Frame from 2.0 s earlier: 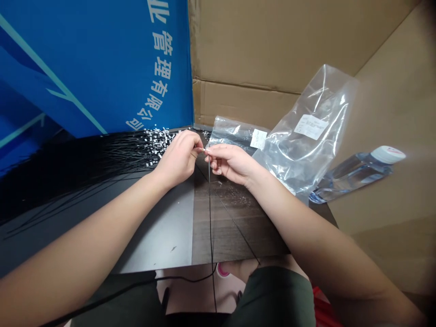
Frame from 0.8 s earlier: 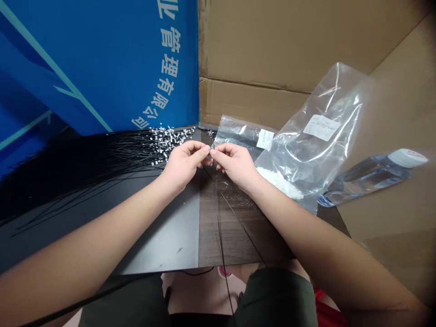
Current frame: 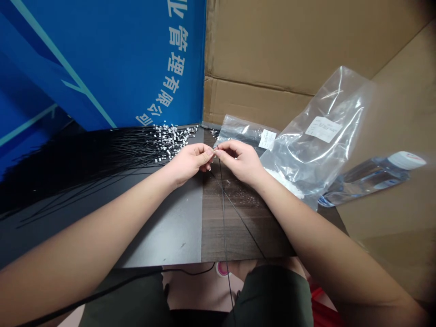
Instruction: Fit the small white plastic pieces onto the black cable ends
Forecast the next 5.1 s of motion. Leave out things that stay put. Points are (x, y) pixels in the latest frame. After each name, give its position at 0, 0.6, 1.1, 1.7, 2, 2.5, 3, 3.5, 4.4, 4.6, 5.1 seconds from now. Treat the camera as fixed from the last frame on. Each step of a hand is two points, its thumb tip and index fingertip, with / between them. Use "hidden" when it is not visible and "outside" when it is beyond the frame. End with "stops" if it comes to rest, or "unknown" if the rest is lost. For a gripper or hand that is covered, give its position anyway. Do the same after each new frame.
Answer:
thin black cable: (225, 227) (224, 228) (223, 228) (223, 228) (233, 229) (239, 228) (239, 228) (239, 228) (240, 226) stops
left hand: (221, 152)/(211, 159) (218, 153)/(212, 159) (217, 154)/(213, 158) (213, 149)/(209, 151) (215, 151)/(210, 155) (214, 152)/(210, 156) (214, 152)/(209, 156) (214, 152)/(210, 155) (215, 150)/(212, 153) stops
right hand: (216, 152)/(216, 155) (218, 152)/(219, 155) (218, 153)/(219, 155) (212, 157)/(215, 160) (210, 158)/(210, 163) (211, 158)/(214, 162) stops

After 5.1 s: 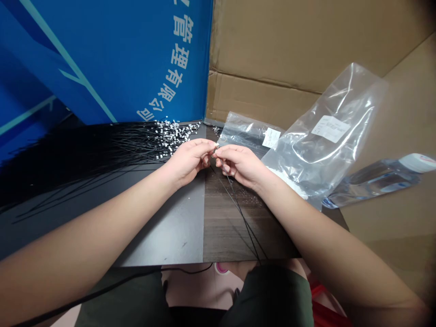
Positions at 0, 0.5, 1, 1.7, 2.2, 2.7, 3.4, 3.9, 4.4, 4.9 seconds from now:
thin black cable: (246, 225) (249, 225) (249, 223) (251, 219) (252, 219) (252, 218) (251, 218) (249, 218) (244, 218) (239, 225)

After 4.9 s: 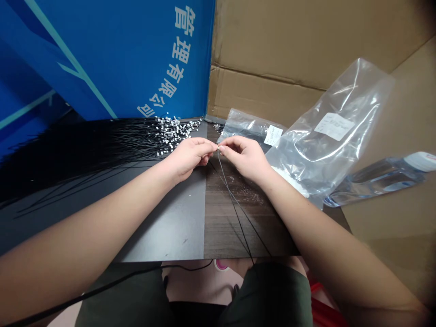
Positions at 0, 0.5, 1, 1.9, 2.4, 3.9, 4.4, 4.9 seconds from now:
thin black cable: (240, 223) (224, 225) (224, 225) (223, 226) (223, 227) (202, 225) (194, 225) (184, 224)

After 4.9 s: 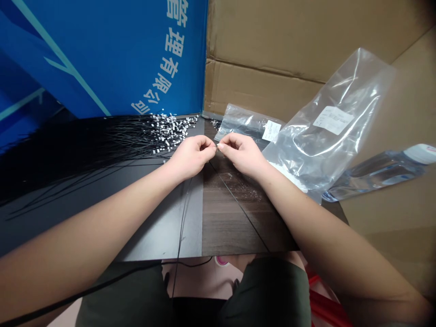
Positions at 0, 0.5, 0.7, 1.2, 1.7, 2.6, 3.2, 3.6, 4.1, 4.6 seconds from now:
thin black cable: (182, 223) (181, 223) (181, 223) (182, 223) (181, 224) (177, 225) (176, 225) (176, 225) (179, 223) (88, 144)
left hand: (216, 151)/(213, 154) (215, 152)/(214, 155) (216, 151)/(214, 154) (216, 150)/(214, 153) (217, 152)/(214, 154) (217, 152)/(215, 155) (217, 155)/(215, 159) (216, 156)/(214, 159) (215, 149)/(211, 150) (161, 96)/(158, 98)
right hand: (220, 147)/(222, 151) (220, 149)/(222, 153) (219, 148)/(221, 152) (219, 144)/(223, 151) (220, 149)/(221, 152) (219, 148)/(220, 151) (221, 152)/(222, 156) (221, 153)/(222, 157) (243, 128)/(243, 135) (253, 125)/(251, 132)

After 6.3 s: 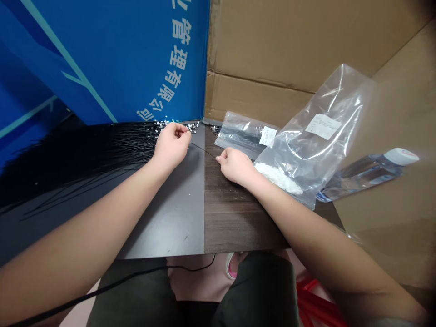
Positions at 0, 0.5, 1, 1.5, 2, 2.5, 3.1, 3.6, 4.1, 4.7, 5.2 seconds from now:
thin black cable: (262, 189) (258, 188) (254, 193) (240, 205) (237, 209) (227, 205) (228, 204) (230, 203) (252, 195) (257, 197) (253, 202)
left hand: (190, 135)/(187, 134) (206, 133)/(201, 139) (216, 143)/(210, 148) (210, 138)/(207, 141) (211, 137)/(210, 140) (214, 142)/(207, 143) (217, 147)/(212, 147) (215, 145)/(210, 146) (225, 155)/(223, 156) (234, 156)/(232, 156) (225, 147)/(220, 147)
right hand: (218, 159)/(222, 163) (216, 154)/(221, 160) (211, 151)/(214, 155) (211, 149)/(207, 159) (209, 149)/(211, 157) (206, 152)/(210, 158) (209, 151)/(211, 155) (209, 150)/(212, 156) (246, 123)/(247, 128) (249, 122)/(248, 126) (234, 131)/(237, 135)

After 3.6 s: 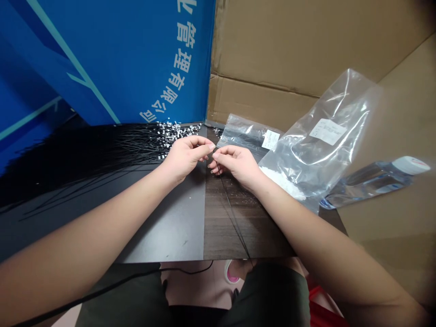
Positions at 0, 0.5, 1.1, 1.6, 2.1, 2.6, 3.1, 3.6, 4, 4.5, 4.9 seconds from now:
thin black cable: (232, 209) (251, 201) (249, 201) (245, 206) (244, 206) (245, 210) (253, 210) (254, 210) (257, 211) (260, 205) (259, 204)
small white plastic piece: hidden hidden hidden (224, 145) (213, 145) (211, 144) (214, 145) (216, 145) (219, 148) (219, 151) (219, 152)
left hand: (218, 148)/(212, 149) (228, 158)/(225, 159) (237, 159)/(234, 159) (228, 150)/(222, 150) (217, 146)/(216, 144) (217, 145)/(212, 143) (219, 145)/(212, 144) (221, 148)/(214, 143) (225, 153)/(217, 146) (222, 156)/(214, 149) (222, 156)/(214, 150)
right hand: (211, 154)/(214, 159) (249, 127)/(250, 132) (252, 125)/(251, 129) (237, 134)/(240, 138) (223, 145)/(226, 148) (221, 146)/(225, 149) (223, 144)/(225, 148) (222, 145)/(225, 149) (219, 149)/(222, 152) (219, 152)/(222, 155) (219, 153)/(221, 157)

